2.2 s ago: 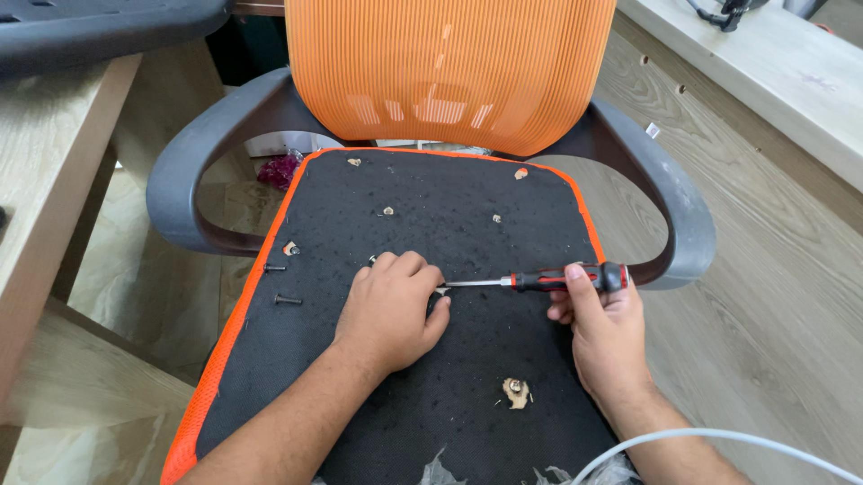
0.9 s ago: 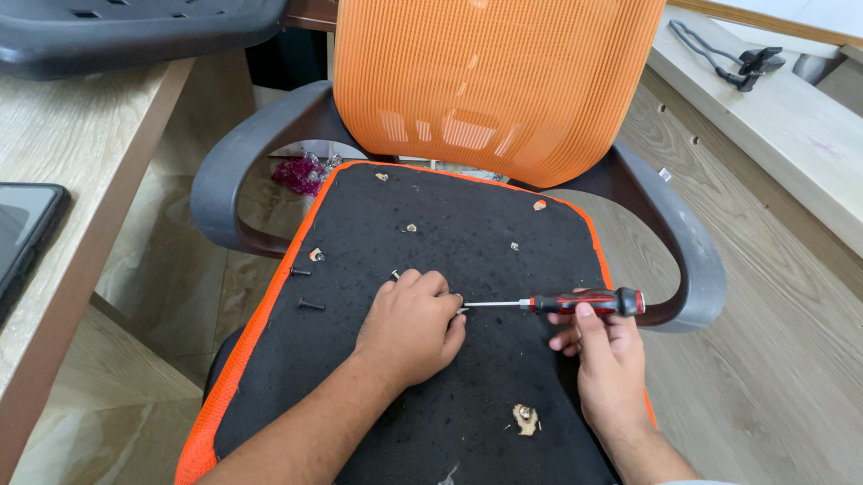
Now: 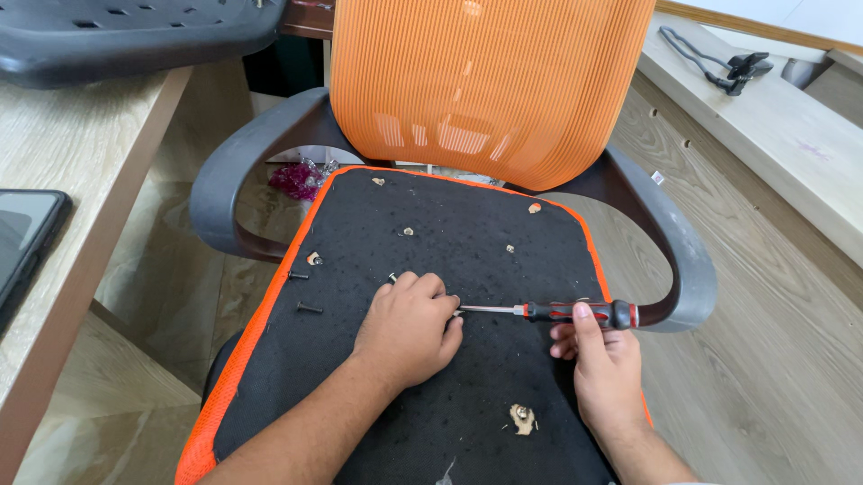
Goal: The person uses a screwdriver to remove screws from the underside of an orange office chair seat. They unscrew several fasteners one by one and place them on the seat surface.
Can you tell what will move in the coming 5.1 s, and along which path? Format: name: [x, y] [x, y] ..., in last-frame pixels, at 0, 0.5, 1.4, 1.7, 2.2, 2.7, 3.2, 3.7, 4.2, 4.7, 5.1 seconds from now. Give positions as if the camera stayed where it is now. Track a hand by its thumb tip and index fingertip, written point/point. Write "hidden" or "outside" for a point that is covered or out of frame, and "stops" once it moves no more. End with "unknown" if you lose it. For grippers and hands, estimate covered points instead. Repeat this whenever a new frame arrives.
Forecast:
right hand: [582, 305]/[559, 318] [576, 307]/[556, 320] [576, 307]/[561, 312] [578, 309]/[569, 296] [581, 309]/[572, 295] [584, 302]/[566, 308] [580, 305]/[559, 313] [575, 305]/[561, 322] [578, 312]/[568, 308] [588, 316]/[583, 286] [591, 320]/[597, 282]

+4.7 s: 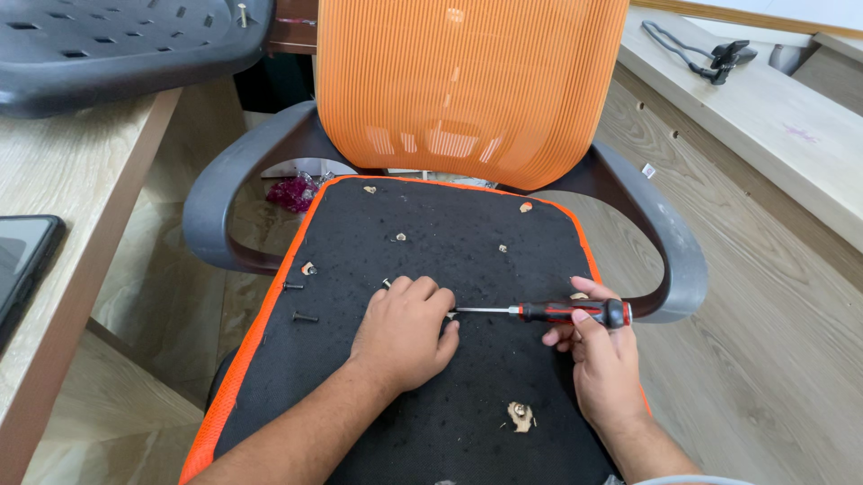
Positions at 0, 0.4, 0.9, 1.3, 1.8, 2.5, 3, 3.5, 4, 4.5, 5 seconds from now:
red and black screwdriver: [549, 311] [550, 309] [548, 308] [546, 311] [546, 308] [546, 303] [546, 305] [545, 297] [543, 290] stops
right hand: [580, 311]/[575, 282] [584, 315]/[588, 277] [578, 315]/[588, 288] [573, 301]/[575, 304] [575, 312]/[580, 289] [577, 305]/[586, 289] [573, 309]/[588, 286] [572, 285]/[584, 275] [580, 285]/[586, 266] [576, 289]/[582, 264] [572, 283]/[581, 266]

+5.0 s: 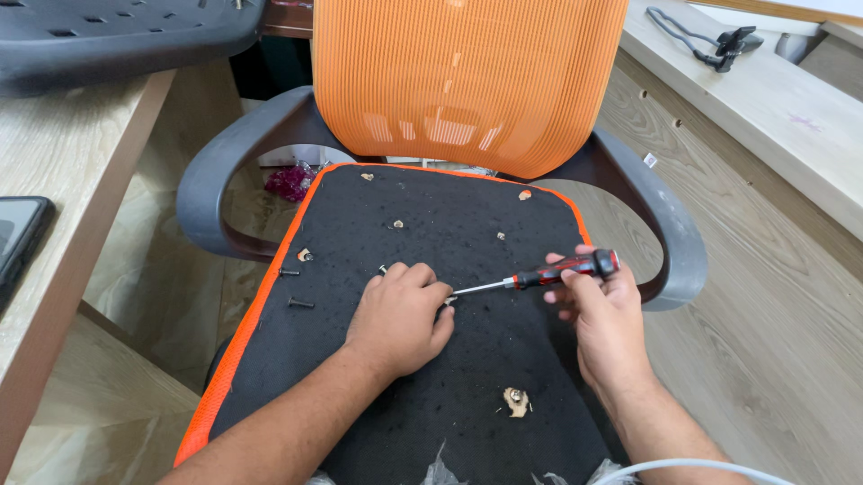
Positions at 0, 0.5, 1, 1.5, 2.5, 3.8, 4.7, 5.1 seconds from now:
red and black screwdriver: [541, 276] [538, 275] [537, 274] [535, 279] [539, 277] [543, 295] stops
right hand: [573, 271]/[583, 254] [565, 268]/[582, 244] [562, 268]/[577, 248] [560, 274]/[575, 252] [561, 272]/[577, 252] [575, 282]/[568, 289] [574, 285]/[573, 284] [580, 288]/[579, 281]

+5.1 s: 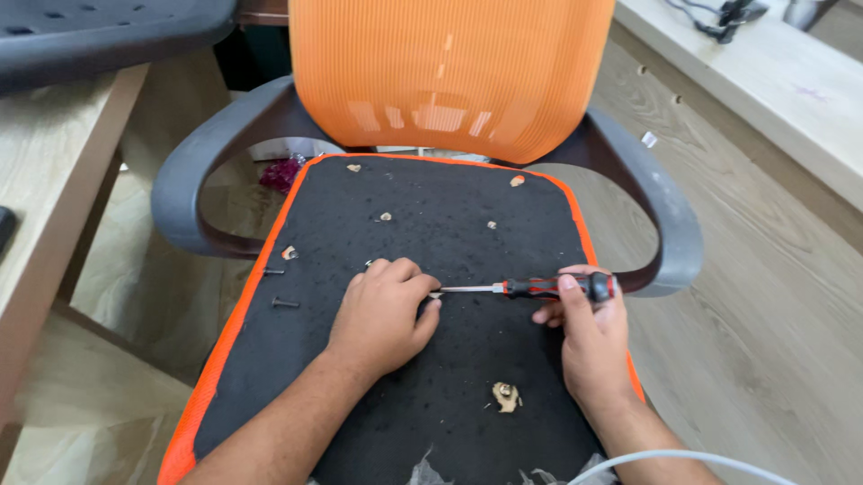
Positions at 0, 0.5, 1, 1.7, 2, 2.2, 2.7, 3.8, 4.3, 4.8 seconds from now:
right hand: [568, 281]/[567, 273] [556, 285]/[555, 280] [557, 289]/[571, 259] [558, 287]/[567, 267] [559, 287]/[568, 267] [559, 285]/[567, 266] [561, 281]/[573, 264] [553, 287]/[578, 263] stops

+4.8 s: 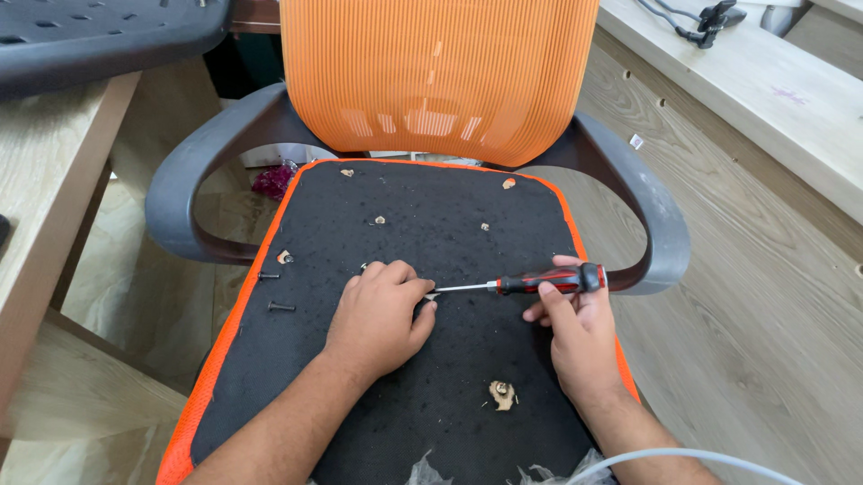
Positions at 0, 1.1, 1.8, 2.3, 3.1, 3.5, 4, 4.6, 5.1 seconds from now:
right hand: [548, 286]/[557, 263] [547, 289]/[542, 269] [541, 287]/[543, 269] [537, 289]/[538, 272] [541, 288]/[530, 285] [536, 290]/[535, 274] [533, 286]/[530, 285] [538, 291]/[538, 268] [536, 299]/[540, 272]

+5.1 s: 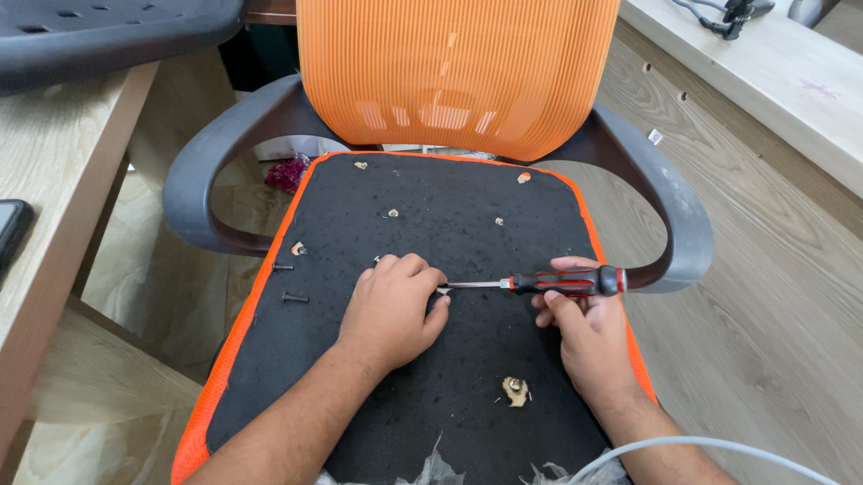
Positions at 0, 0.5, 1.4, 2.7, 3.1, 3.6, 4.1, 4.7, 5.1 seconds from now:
right hand: [553, 295]/[557, 268] [552, 279]/[557, 266] [553, 286]/[549, 276] [563, 285]/[568, 260] [557, 284]/[566, 257] [555, 287]/[551, 272] [551, 278]/[547, 281] [557, 288]/[557, 268] [553, 279]/[549, 281]

